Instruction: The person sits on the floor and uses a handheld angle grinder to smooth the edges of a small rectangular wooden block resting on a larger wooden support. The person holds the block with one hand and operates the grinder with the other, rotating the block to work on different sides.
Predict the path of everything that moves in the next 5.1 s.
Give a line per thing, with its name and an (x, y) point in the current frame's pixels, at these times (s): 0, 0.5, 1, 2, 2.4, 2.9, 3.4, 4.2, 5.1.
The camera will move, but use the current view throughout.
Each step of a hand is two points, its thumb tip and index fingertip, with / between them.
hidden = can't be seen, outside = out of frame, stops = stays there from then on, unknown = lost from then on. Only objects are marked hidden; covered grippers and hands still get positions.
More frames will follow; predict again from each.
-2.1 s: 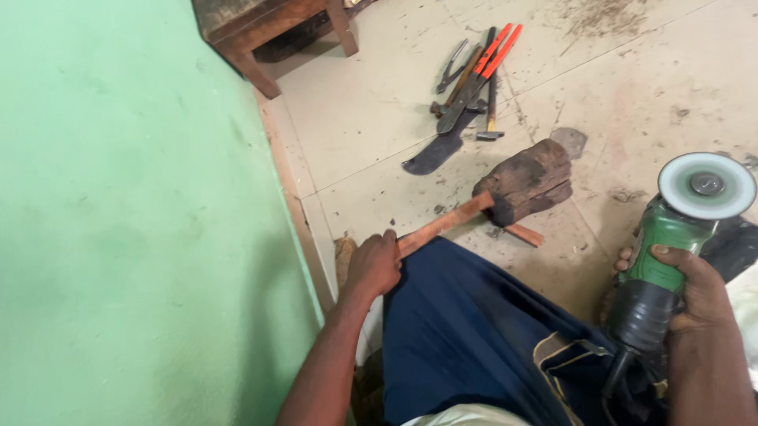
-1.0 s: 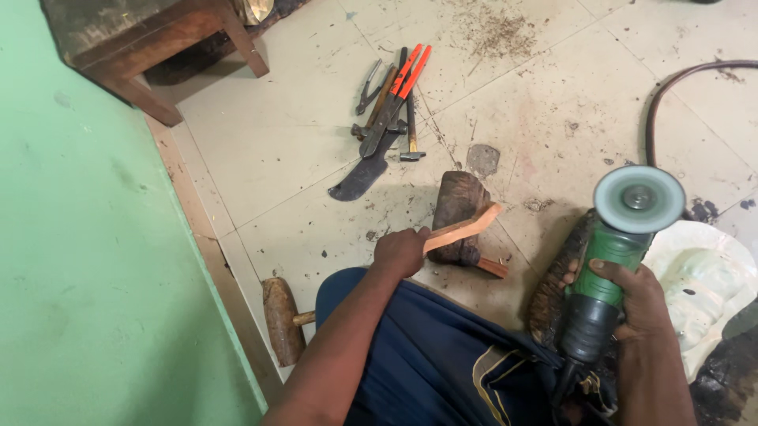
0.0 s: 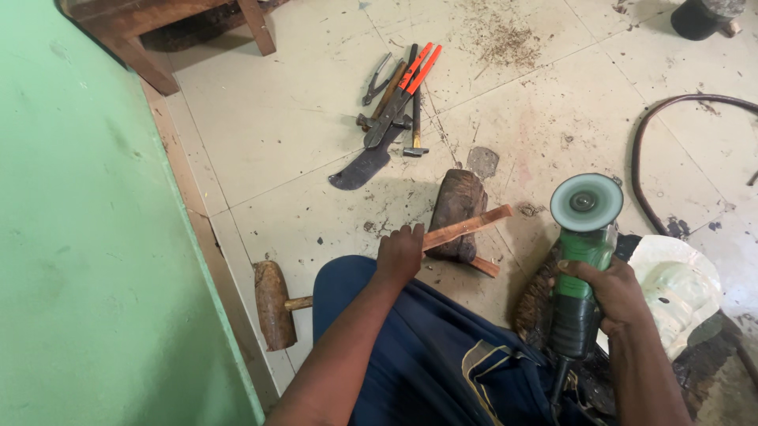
green and black angle grinder: (583, 260) (588, 266) (592, 271) (579, 266) (565, 270) (566, 268) (530, 260) (522, 257) (521, 256)
left hand: (421, 254)/(418, 236) (408, 266)/(409, 242) (394, 254)/(399, 240) (408, 239)/(415, 220) (424, 255)/(415, 245) (409, 251)/(412, 244) (414, 238)/(413, 245) stops
right hand: (568, 269)/(569, 257) (573, 272)/(573, 258) (575, 276)/(577, 260) (566, 273)/(572, 257) (548, 276)/(559, 259) (550, 277)/(565, 258) (515, 275)/(546, 249) (507, 269)/(537, 248) (507, 271)/(532, 246)

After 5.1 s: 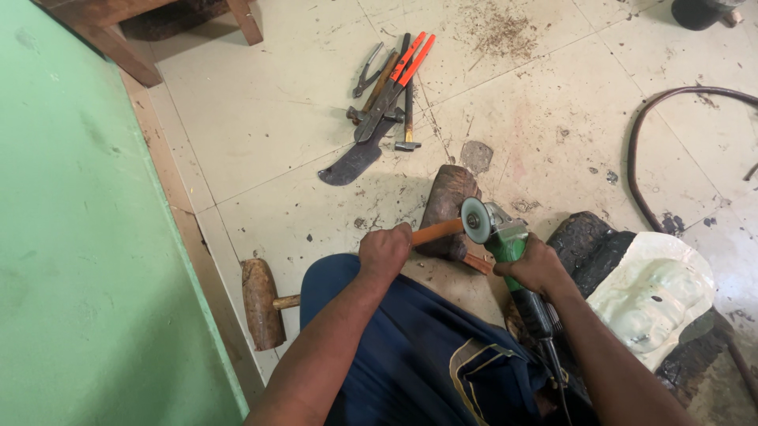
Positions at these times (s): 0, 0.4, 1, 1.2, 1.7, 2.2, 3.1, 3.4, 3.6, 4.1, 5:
green and black angle grinder: (510, 254) (509, 252) (511, 256) (513, 259) (518, 267) (521, 250) (506, 242) (507, 240) (506, 238) (504, 245) (501, 239)
right hand: (497, 270)/(522, 244) (495, 269)/(522, 244) (499, 272)/(525, 248) (498, 275)/(526, 250) (506, 281)/(519, 263) (506, 267)/(532, 241) (494, 260)/(520, 236) (494, 258)/(518, 236) (493, 257)/(518, 237) (492, 266)/(520, 243) (487, 259)/(511, 238)

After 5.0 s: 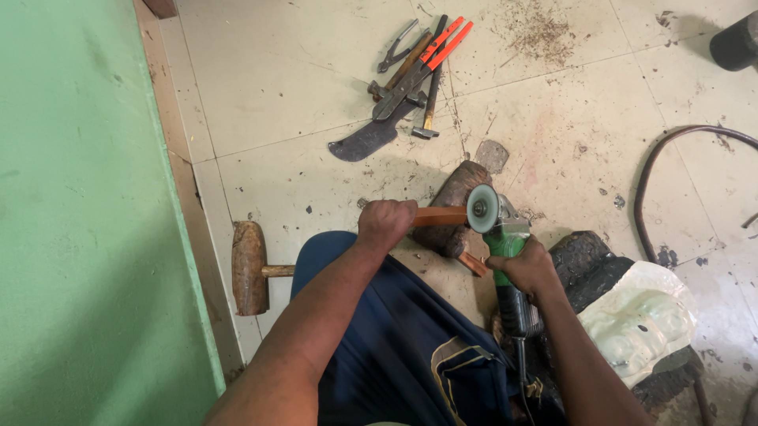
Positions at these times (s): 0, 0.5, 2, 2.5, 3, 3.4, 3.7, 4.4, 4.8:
green and black angle grinder: (507, 246) (507, 251) (506, 253) (506, 254) (504, 253) (503, 257) (502, 257) (506, 276) (525, 261)
left hand: (403, 209)/(401, 215) (405, 210)/(403, 216) (404, 208)/(404, 209) (405, 206)/(404, 208) (403, 206)/(403, 206) (404, 206)/(403, 206) (403, 206)/(404, 205) (403, 204)/(402, 205) (399, 223)/(397, 224)
right hand: (490, 262)/(516, 247) (490, 266)/(513, 249) (488, 268)/(513, 251) (487, 270)/(514, 252) (485, 269)/(514, 252) (485, 271)/(513, 252) (484, 273)/(515, 255) (493, 291)/(514, 273) (509, 276)/(530, 257)

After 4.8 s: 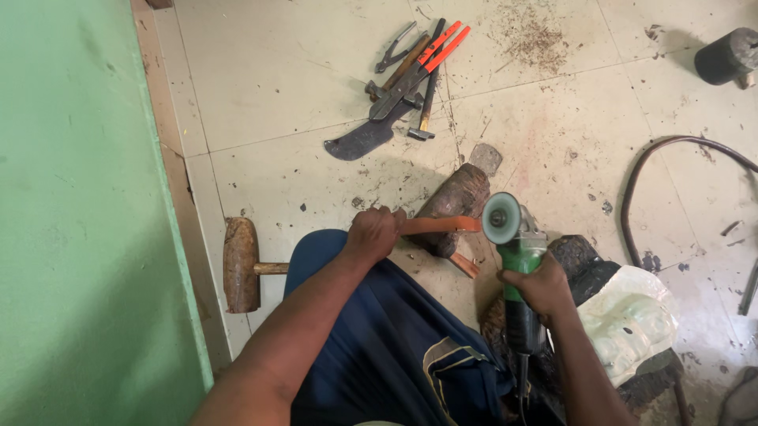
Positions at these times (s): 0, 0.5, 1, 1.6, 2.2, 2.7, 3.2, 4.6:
green and black angle grinder: (520, 263) (501, 261) (499, 260) stops
right hand: (504, 277)/(524, 259) (484, 278)/(515, 257) (481, 275)/(512, 254) stops

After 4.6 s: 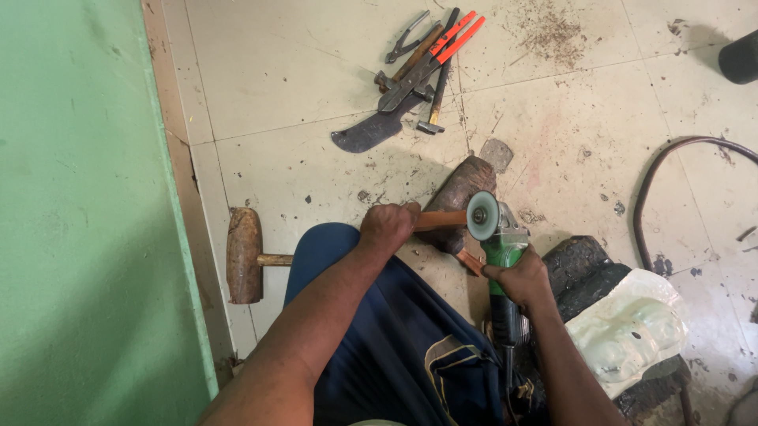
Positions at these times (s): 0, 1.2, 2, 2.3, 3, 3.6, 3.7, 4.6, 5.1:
green and black angle grinder: (503, 254) (503, 258) (501, 265) (501, 274) (520, 263) (508, 261) (508, 260) (502, 254) (502, 257)
right hand: (485, 270)/(514, 252) (484, 272)/(515, 254) (484, 279)/(516, 261) (485, 289)/(513, 266) (501, 277)/(525, 255) (489, 275)/(518, 251) (488, 275)/(519, 253) (485, 270)/(517, 251) (484, 271)/(516, 253)

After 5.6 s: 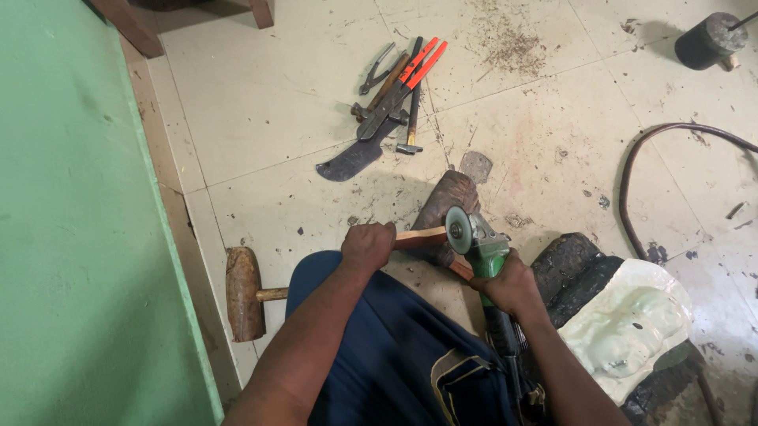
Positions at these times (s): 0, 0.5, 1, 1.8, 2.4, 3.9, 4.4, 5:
green and black angle grinder: (488, 266) (488, 268) (489, 269) (488, 270) (488, 269) (485, 281) (508, 265) (483, 257)
right hand: (472, 283)/(504, 260) (472, 285)/(504, 258) (471, 285)/(505, 260) (470, 286)/(502, 261) (471, 286)/(502, 262) (470, 298)/(498, 271) (494, 280)/(512, 255) (469, 277)/(495, 252)

